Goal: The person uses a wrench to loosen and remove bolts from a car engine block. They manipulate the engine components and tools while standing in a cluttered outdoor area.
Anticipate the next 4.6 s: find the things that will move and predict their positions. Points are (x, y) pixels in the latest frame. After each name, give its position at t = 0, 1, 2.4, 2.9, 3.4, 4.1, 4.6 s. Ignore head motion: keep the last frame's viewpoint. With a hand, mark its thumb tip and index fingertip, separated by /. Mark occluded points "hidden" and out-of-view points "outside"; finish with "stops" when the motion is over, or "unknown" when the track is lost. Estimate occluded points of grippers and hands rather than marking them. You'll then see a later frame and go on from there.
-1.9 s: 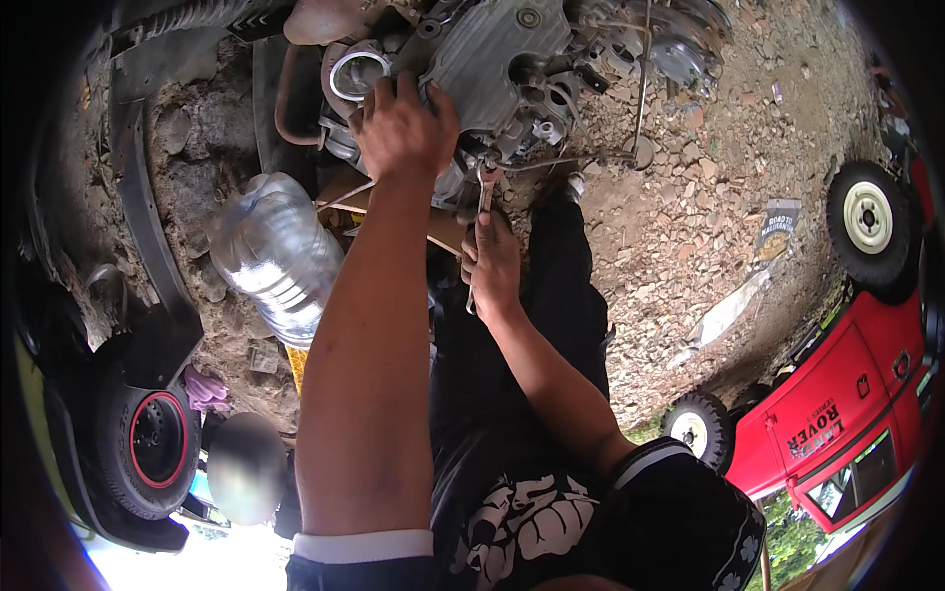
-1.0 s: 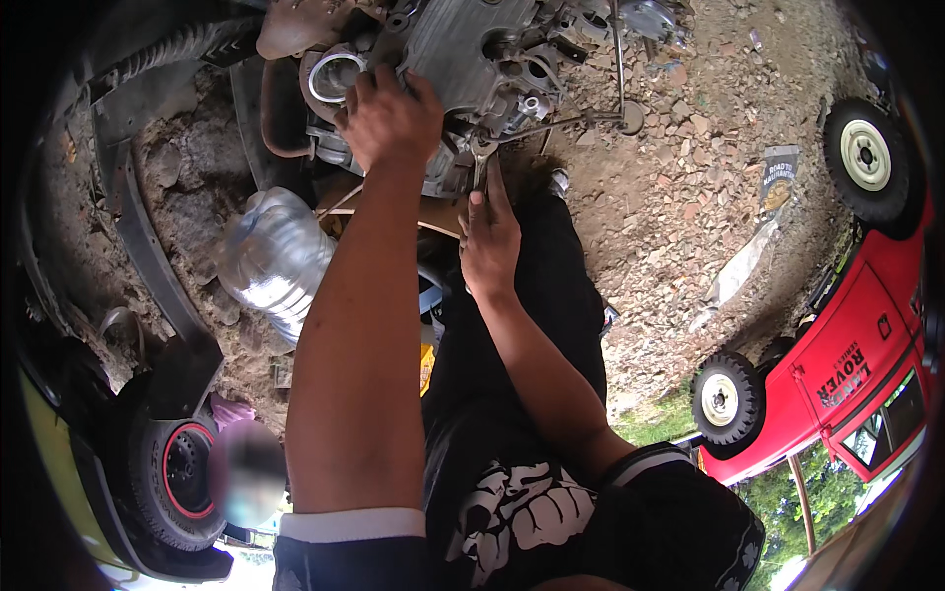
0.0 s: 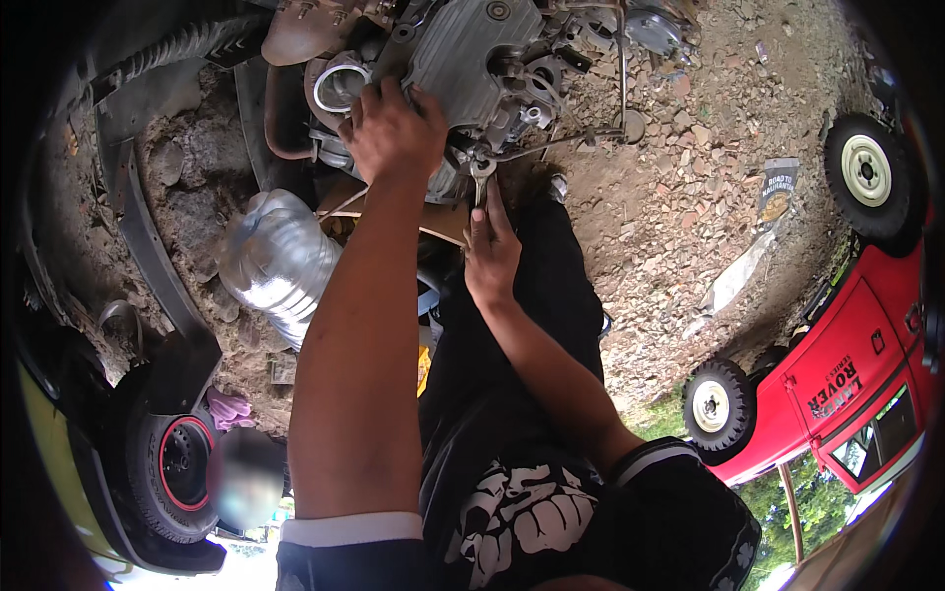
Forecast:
steel combination wrench: (478, 210) (466, 214) (531, 154) (519, 150) (481, 207) (470, 203) (460, 209)
right hand: (476, 207)/(491, 180) (465, 211)/(483, 179) (522, 167)/(505, 148) (529, 166)/(519, 149) (475, 214)/(483, 180) (462, 209)/(476, 176) (453, 210)/(469, 181)

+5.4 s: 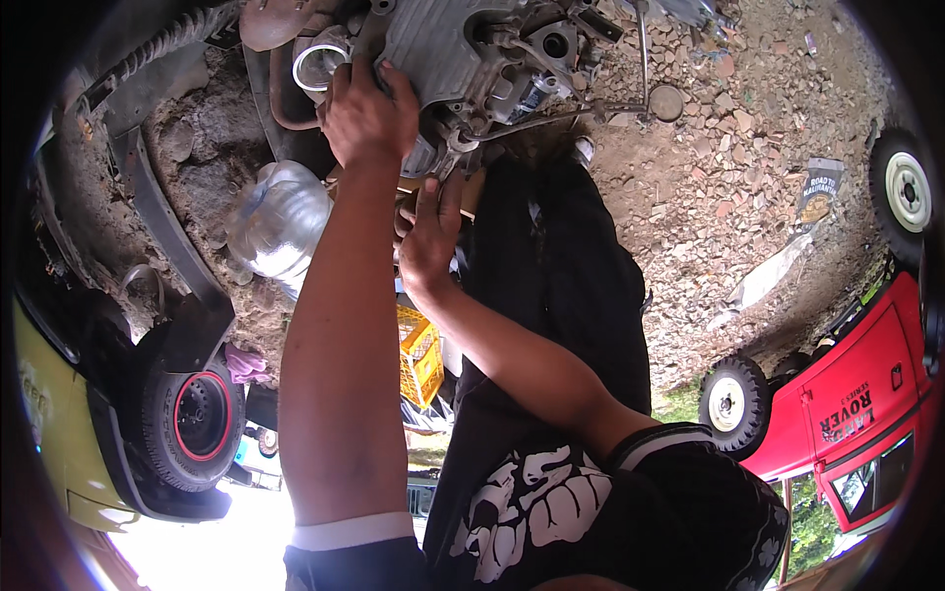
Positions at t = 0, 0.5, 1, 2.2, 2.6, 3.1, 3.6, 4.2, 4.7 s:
steel combination wrench: (436, 179) (425, 167) (428, 166) (513, 131) (505, 138) (505, 167) (464, 190) (490, 167) (507, 156)
right hand: (427, 180)/(432, 159) (399, 176)/(454, 145) (415, 174)/(426, 150) (507, 146)/(487, 121) (505, 146)/(492, 127) (500, 172)/(494, 149) (466, 178)/(458, 154) (486, 160)/(477, 143) (503, 160)/(496, 139)

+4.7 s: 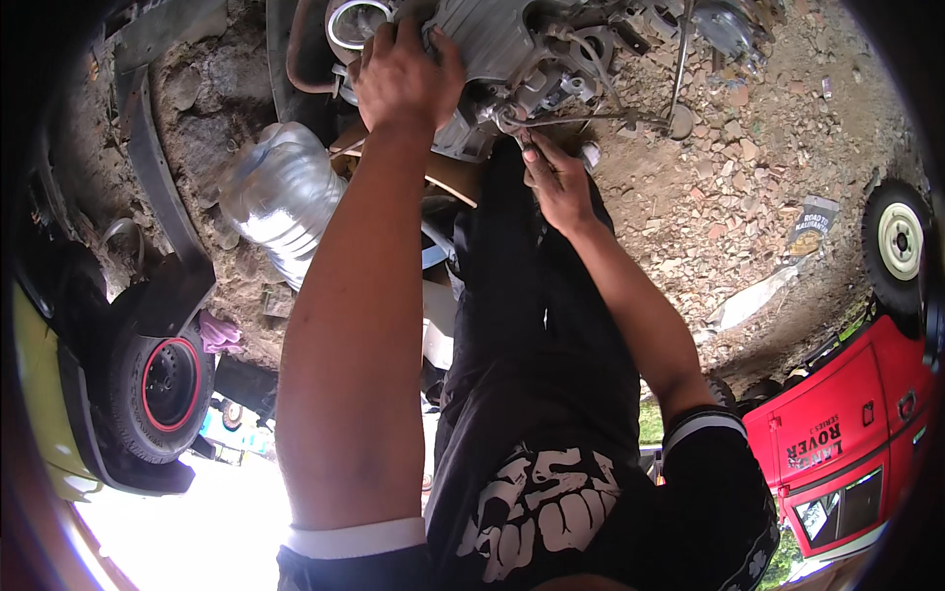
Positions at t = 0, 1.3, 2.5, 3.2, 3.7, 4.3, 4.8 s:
steel combination wrench: (529, 148) (461, 158) (470, 207) (402, 125) (408, 75) (427, 161) (461, 184)
left hand: (437, 32)/(413, 15) (442, 35)/(418, 24) (437, 36)/(413, 28) (421, 32)/(409, 25) (403, 50)/(394, 39) (384, 189)/(392, 179) (428, 238)/(449, 246)
right hand: (525, 151)/(519, 129) (457, 151)/(487, 130) (474, 181)/(463, 178) (433, 106)/(448, 112) (456, 77)/(479, 99) (447, 146)/(480, 133) (459, 178)/(442, 186)

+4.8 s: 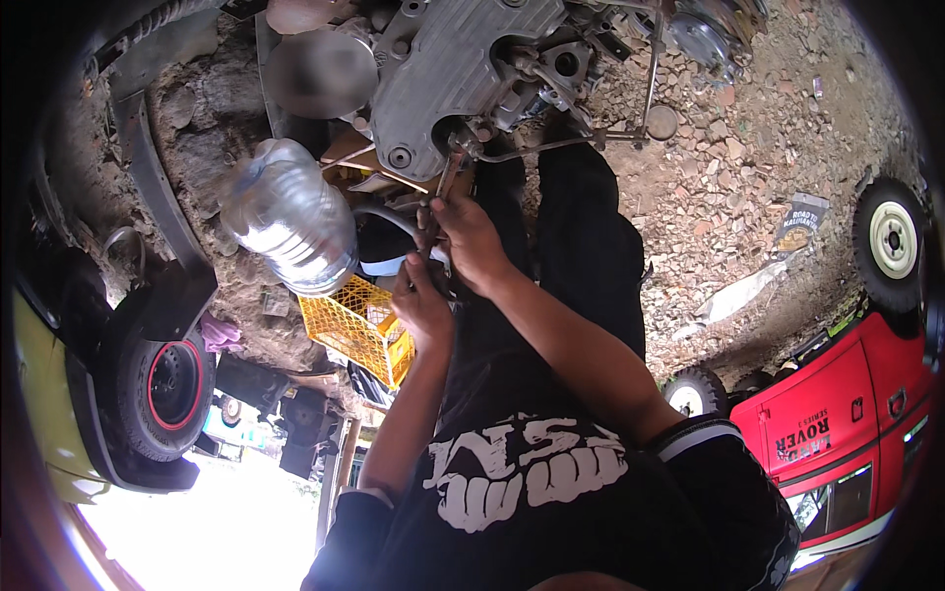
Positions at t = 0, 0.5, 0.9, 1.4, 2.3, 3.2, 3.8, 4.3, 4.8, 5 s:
steel combination wrench: (439, 202) (462, 178) (489, 156) (481, 203) (422, 192) (492, 167) (513, 149) (522, 127) (563, 127) (510, 188)
left hand: (411, 252)/(431, 257) (468, 247)/(479, 243) (516, 217)/(522, 210) (459, 257)/(471, 256) (357, 237)/(366, 232) (478, 209)/(521, 199) (482, 208)/(504, 205) (511, 215)/(508, 199) (496, 215)/(487, 195) (469, 208)/(471, 196)
right hand: (435, 200)/(421, 206) (449, 179)/(450, 187) (471, 163)/(474, 149) (482, 179)/(476, 199) (443, 169)/(418, 183) (475, 175)/(477, 170) (494, 161)/(503, 140) (509, 130)/(512, 114) (544, 129)/(558, 120) (505, 191)/(499, 197)

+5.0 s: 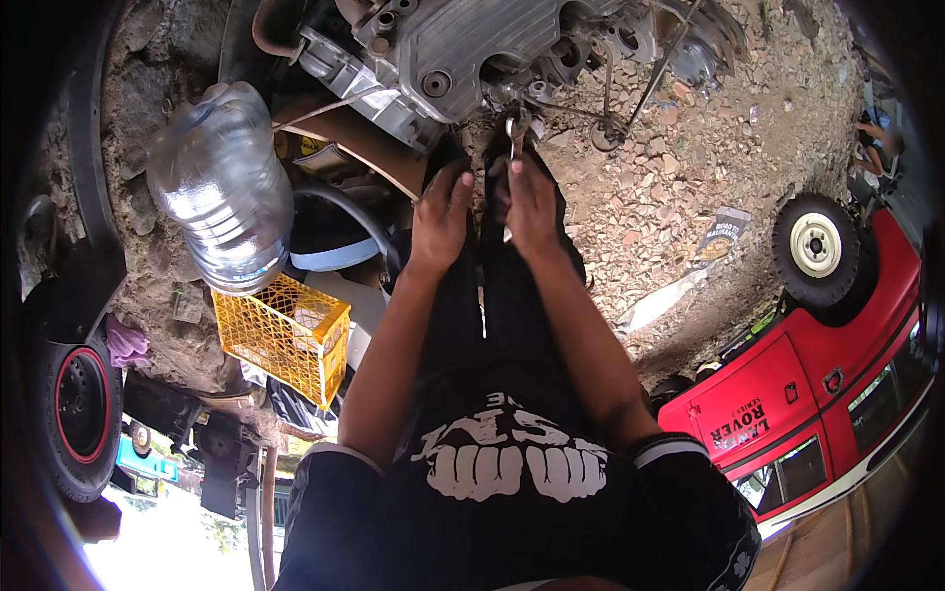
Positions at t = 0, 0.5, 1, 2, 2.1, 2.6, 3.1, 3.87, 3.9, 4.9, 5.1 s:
steel combination wrench: (515, 160) (469, 152) (448, 147) (430, 77) (438, 60) (449, 125) (452, 130) (518, 105) (518, 103) (419, 114) (422, 84)
left hand: (469, 176)/(463, 167) (429, 211)/(429, 198) (399, 188)/(391, 201) (415, 71)/(392, 47) (418, 50)/(400, 26) (402, 142)/(382, 158) (421, 152)/(408, 169) (555, 167)/(549, 151) (548, 170)/(542, 155) (341, 133)/(337, 132) (345, 73)/(336, 70)
right hand: (514, 161)/(497, 171) (483, 146)/(447, 161) (528, 111)/(514, 107) (515, 103)/(522, 95) (514, 101)/(522, 94) (520, 104)/(529, 91) (526, 104)/(535, 91) (522, 105)/(531, 95) (520, 106)/(528, 97) (499, 100)/(503, 90) (497, 103)/(500, 92)

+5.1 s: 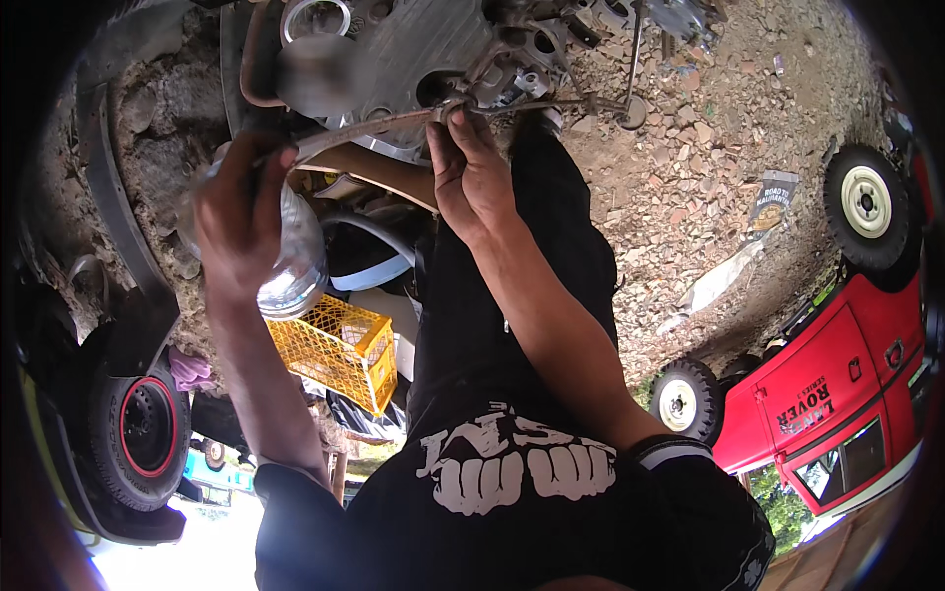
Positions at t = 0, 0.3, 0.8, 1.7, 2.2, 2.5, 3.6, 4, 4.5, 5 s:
steel combination wrench: (357, 130) (370, 70) (383, 168) (501, 122) (553, 142) (585, 198) (645, 161) (641, 156) (625, 166) (627, 176)
left hand: (283, 146)/(282, 141) (312, 37)/(295, 39) (324, 208)/(329, 218) (551, 181)/(546, 171) (447, 172)/(464, 168) (436, 93)/(470, 80) (446, 100)/(468, 100) (430, 88)/(443, 99) (432, 94)/(454, 97) (450, 76)/(447, 99)
right hand: (456, 118)/(463, 103) (460, 110)/(469, 101) (466, 120)/(473, 109) (488, 121)/(492, 100) (538, 152)/(543, 145) (564, 190)/(561, 191) (623, 155)/(616, 158) (617, 154)/(608, 157) (616, 161)/(601, 177) (615, 167)/(606, 190)

